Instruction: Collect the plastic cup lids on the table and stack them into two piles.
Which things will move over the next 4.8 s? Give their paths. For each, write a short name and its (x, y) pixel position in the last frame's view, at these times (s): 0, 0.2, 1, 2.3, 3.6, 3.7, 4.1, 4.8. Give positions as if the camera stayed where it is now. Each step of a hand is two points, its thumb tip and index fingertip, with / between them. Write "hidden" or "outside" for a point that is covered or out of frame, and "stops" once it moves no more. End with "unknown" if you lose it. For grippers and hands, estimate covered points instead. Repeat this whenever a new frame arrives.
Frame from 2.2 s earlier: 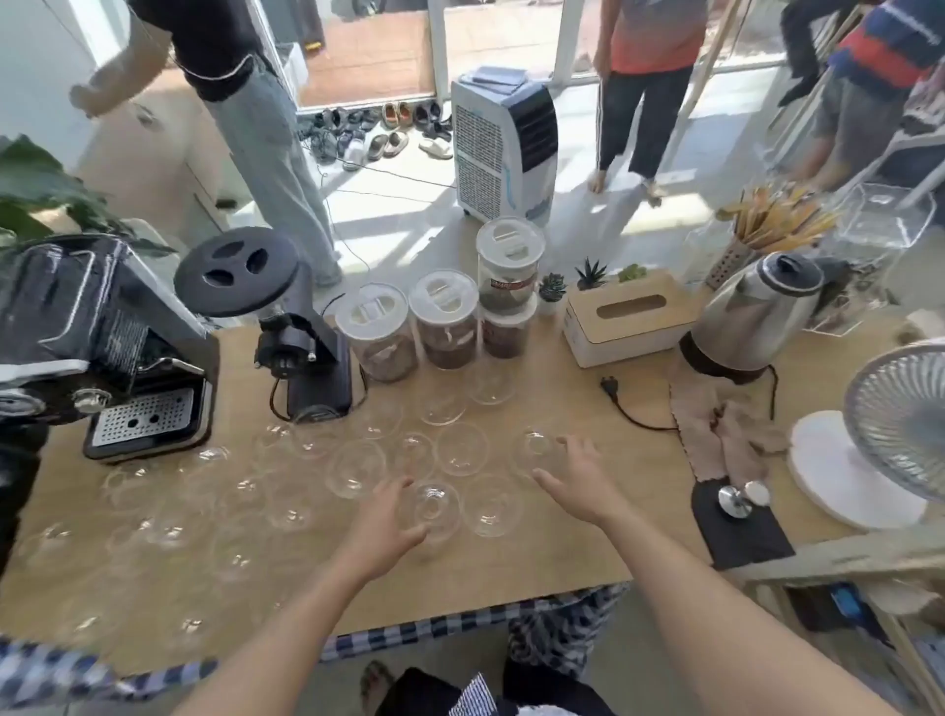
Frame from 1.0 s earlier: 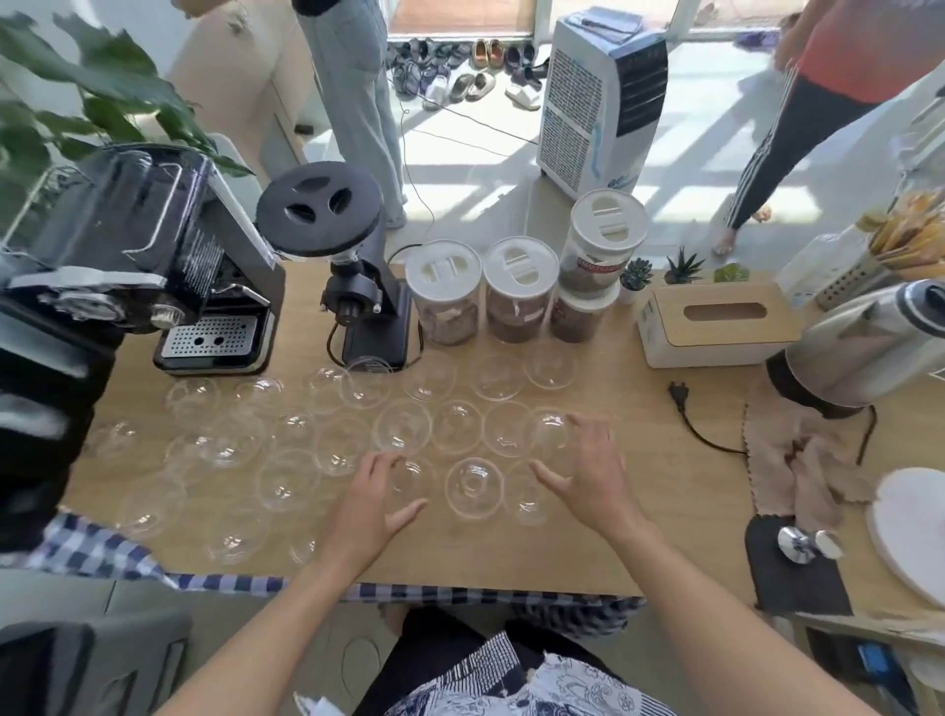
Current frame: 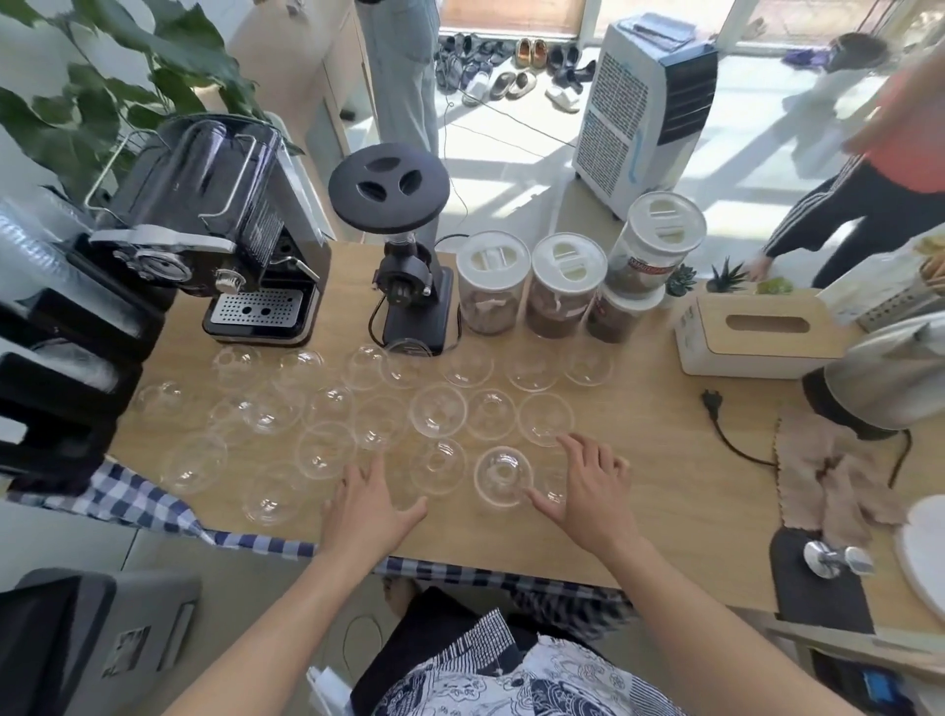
clear plastic dome lid: (503, 475) (503, 475) (503, 475) (492, 497) (493, 486) (493, 486) (493, 486) (492, 476)
clear plastic dome lid: (376, 484) (426, 468) (498, 462) hidden hidden hidden hidden hidden
clear plastic dome lid: (558, 484) (558, 484) (568, 488) (537, 489) hidden hidden hidden hidden
clear plastic dome lid: (439, 466) (439, 466) (439, 466) (439, 466) (439, 466) (436, 460) (458, 469) hidden
left hand: (428, 493)/(377, 443) (453, 488)/(413, 434) (531, 496)/(495, 435) (507, 529)/(476, 467) (446, 487)/(421, 441) (447, 489)/(422, 443) (473, 505)/(446, 448) (505, 503)/(490, 443)
right hand: (525, 489)/(562, 442) (538, 494)/(584, 443) (554, 517)/(594, 456) (519, 530)/(538, 454) (513, 452)/(565, 415) (523, 449)/(577, 413) (521, 447)/(573, 409) (517, 437)/(564, 405)

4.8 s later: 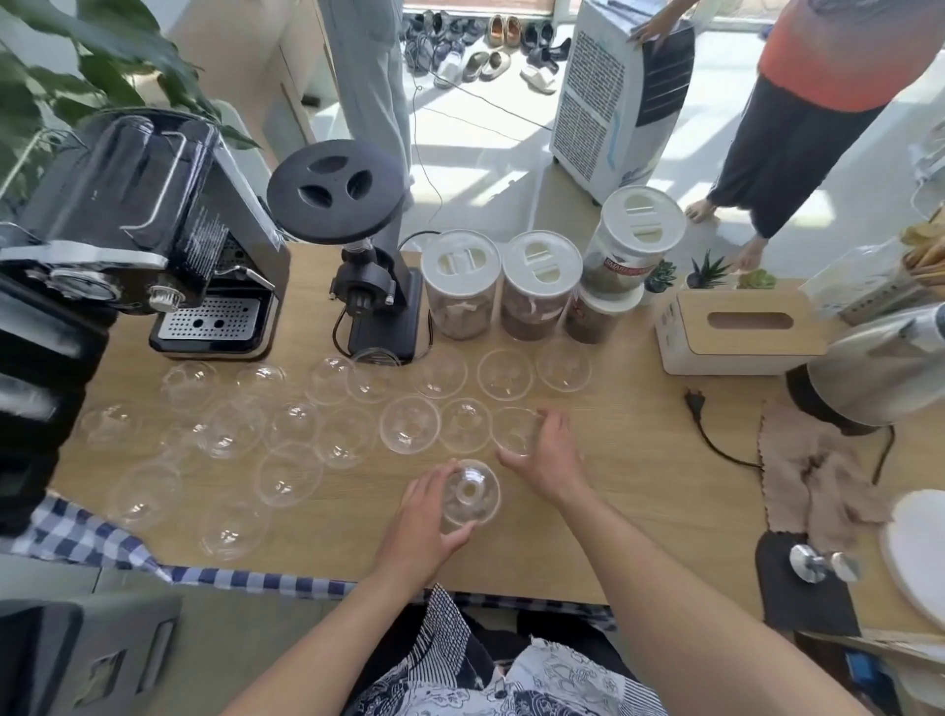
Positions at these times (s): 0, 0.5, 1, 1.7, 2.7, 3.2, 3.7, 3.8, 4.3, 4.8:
clear plastic dome lid: (468, 493) (464, 476) (451, 481) (451, 482) (451, 482) (451, 482) (457, 476) stops
clear plastic dome lid: (518, 431) (516, 464) (508, 463) (462, 472) hidden hidden hidden hidden hidden hidden
clear plastic dome lid: (409, 424) (409, 424) (409, 424) (409, 424) (412, 404) (453, 464) hidden hidden hidden hidden
clear plastic dome lid: hidden hidden hidden hidden (397, 449) (400, 449) (397, 416) (402, 411) (459, 468) hidden
left hand: (481, 524)/(464, 460) (482, 504)/(458, 443) (429, 483)/(437, 440) (398, 469)/(412, 446) (397, 421)/(401, 426) (389, 469)/(407, 443) (383, 436)/(393, 431) (376, 434)/(385, 424) (430, 472)/(439, 460) (427, 463)/(428, 455)
right hand: (492, 451)/(543, 414) (531, 488)/(528, 433) (487, 483)/(504, 476) (447, 471)/(476, 455) (449, 451)/(485, 407) (435, 495)/(456, 423) (428, 502)/(466, 434) (449, 455)/(485, 419) (516, 414)/(513, 393) (523, 391)/(520, 396)

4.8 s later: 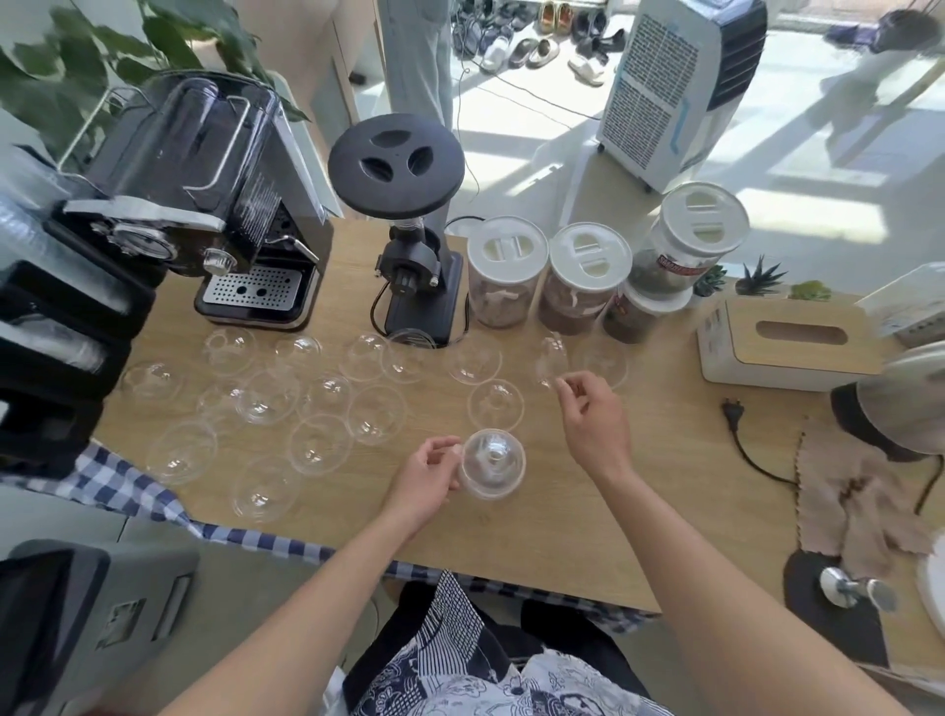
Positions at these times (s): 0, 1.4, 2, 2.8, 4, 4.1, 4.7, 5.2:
left hand: (458, 447)/(459, 439) (506, 491)/(486, 422) (477, 399)/(452, 396) (522, 405)/(453, 368) (511, 482)/(483, 418) (513, 480)/(486, 415) (517, 488)/(484, 409) (506, 498)/(481, 414)
right hand: (561, 383)/(557, 388) (527, 454)/(527, 458) (585, 396)/(599, 379) (597, 402)/(594, 403) (535, 451)/(533, 462) (535, 451)/(535, 459) (535, 434)/(534, 452) (529, 450)/(526, 454)

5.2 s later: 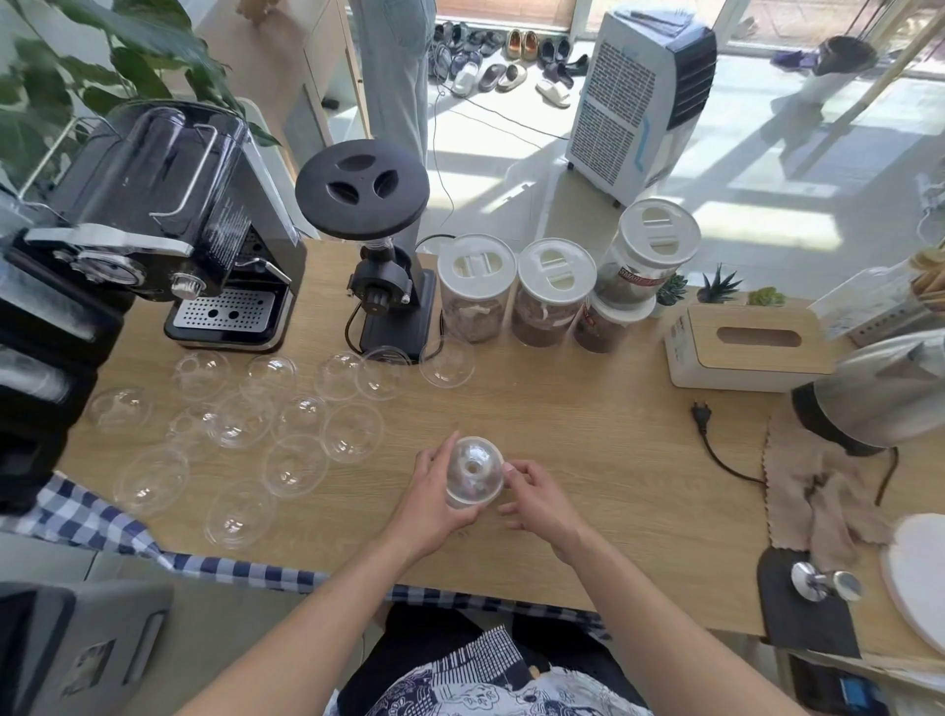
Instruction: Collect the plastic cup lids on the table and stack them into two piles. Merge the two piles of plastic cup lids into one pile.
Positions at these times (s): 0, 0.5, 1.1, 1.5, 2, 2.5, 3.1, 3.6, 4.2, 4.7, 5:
clear plastic dome lid: (474, 471) (488, 455) (480, 459) stops
clear plastic dome lid: (446, 362) (446, 362) (446, 362) (443, 364) (441, 362) (377, 443) (373, 468) hidden hidden hidden hidden
clear plastic dome lid: (351, 431) (351, 431) (351, 431) (359, 427) (376, 467) stops
clear plastic dome lid: (294, 465) (294, 465) (294, 465) (294, 465) (294, 465) (294, 465) (294, 465) (294, 465) (289, 468) (325, 457) (344, 451)
clear plastic dome lid: (239, 514) (239, 514) (239, 514) (239, 514) (239, 514) (239, 514) (239, 514) (233, 517) (225, 521) (257, 455) (292, 451)
left hand: (484, 510)/(457, 428) (500, 495)/(465, 413) (370, 455)/(359, 423) (368, 447)/(376, 440) (357, 480)/(363, 477) (335, 485)/(337, 488) (321, 477)/(262, 439) (288, 500)/(242, 436) (246, 532)/(214, 467) (270, 473)/(247, 418) (299, 467)/(294, 420)
right hand: (505, 461)/(503, 466) (521, 447)/(518, 452) (463, 385)/(465, 371) (459, 389)/(454, 381) (443, 371)/(449, 377) (405, 454)/(395, 467) (406, 473)/(409, 488) (354, 461)/(371, 452) (278, 501)/(316, 432) (314, 497)/(342, 417) (308, 489)/(353, 426)

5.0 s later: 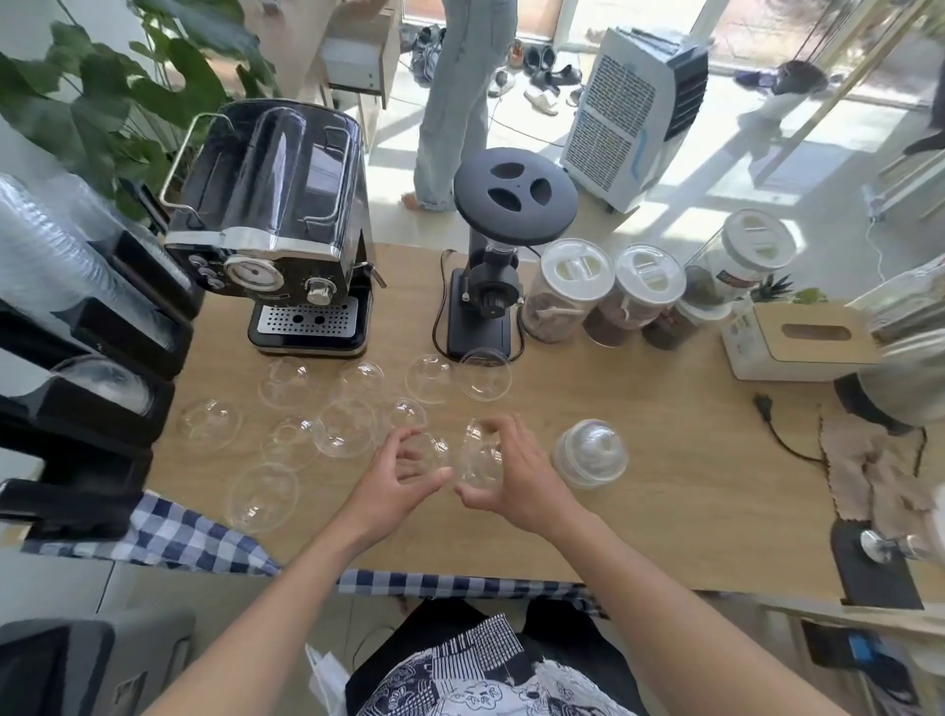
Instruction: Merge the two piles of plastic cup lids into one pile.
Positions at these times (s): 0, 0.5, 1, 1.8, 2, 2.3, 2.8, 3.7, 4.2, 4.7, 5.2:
clear plastic dome lid: (492, 470) (492, 471) (484, 467) (434, 471) (429, 472) stops
clear plastic dome lid: (483, 375) (483, 375) (483, 375) (483, 375) (483, 375) (483, 375) (479, 373) (451, 428) (435, 466) hidden hidden
clear plastic dome lid: (261, 497) (261, 497) (261, 497) (261, 497) (261, 497) (261, 497) (261, 497) (308, 477) (397, 472) hidden hidden
left hand: (453, 469)/(428, 424) (453, 456)/(416, 436) (456, 478)/(425, 437) (450, 498)/(429, 434) (438, 503)/(416, 437) (432, 507)/(409, 438) (350, 478)/(336, 458) (299, 493)/(311, 475) (369, 479)/(382, 457) (390, 468)/(399, 456) (393, 471)/(401, 462)
right hand: (456, 490)/(483, 427) (490, 508)/(511, 437) (469, 503)/(489, 441) (477, 488)/(478, 449) (479, 458)/(483, 429) (482, 434)/(485, 400) (485, 420)/(484, 389) (480, 423)/(468, 454) (462, 450)/(459, 469) (463, 450)/(471, 466) (445, 450)/(460, 463)

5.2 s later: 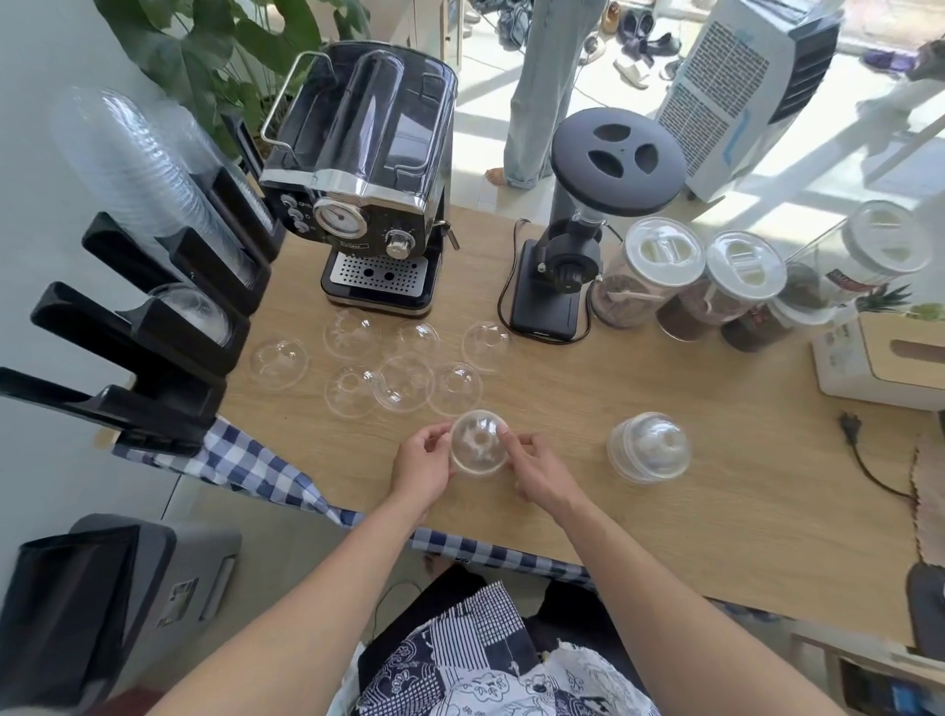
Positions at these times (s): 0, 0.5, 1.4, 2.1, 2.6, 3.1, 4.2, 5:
clear plastic dome lid: (478, 441) (463, 442) (456, 444) stops
clear plastic dome lid: (351, 391) (351, 391) (351, 391) (341, 393) (330, 396) (407, 422) hidden hidden
clear plastic dome lid: (453, 388) (453, 388) (453, 388) (449, 381) (453, 389) (453, 439) hidden hidden
left hand: (445, 434)/(453, 426) (435, 429)/(436, 421) (362, 406)/(346, 391) (360, 415)/(323, 368) (352, 405)/(302, 363) (427, 452)/(391, 391) (426, 403)/(392, 363) (427, 390)/(370, 347)
right hand: (501, 421)/(511, 437) (491, 428)/(495, 433) (469, 396)/(490, 376) (442, 406)/(456, 358) (440, 426)/(462, 359) (446, 474)/(458, 416) (490, 382)/(509, 339) (463, 374)/(494, 331)

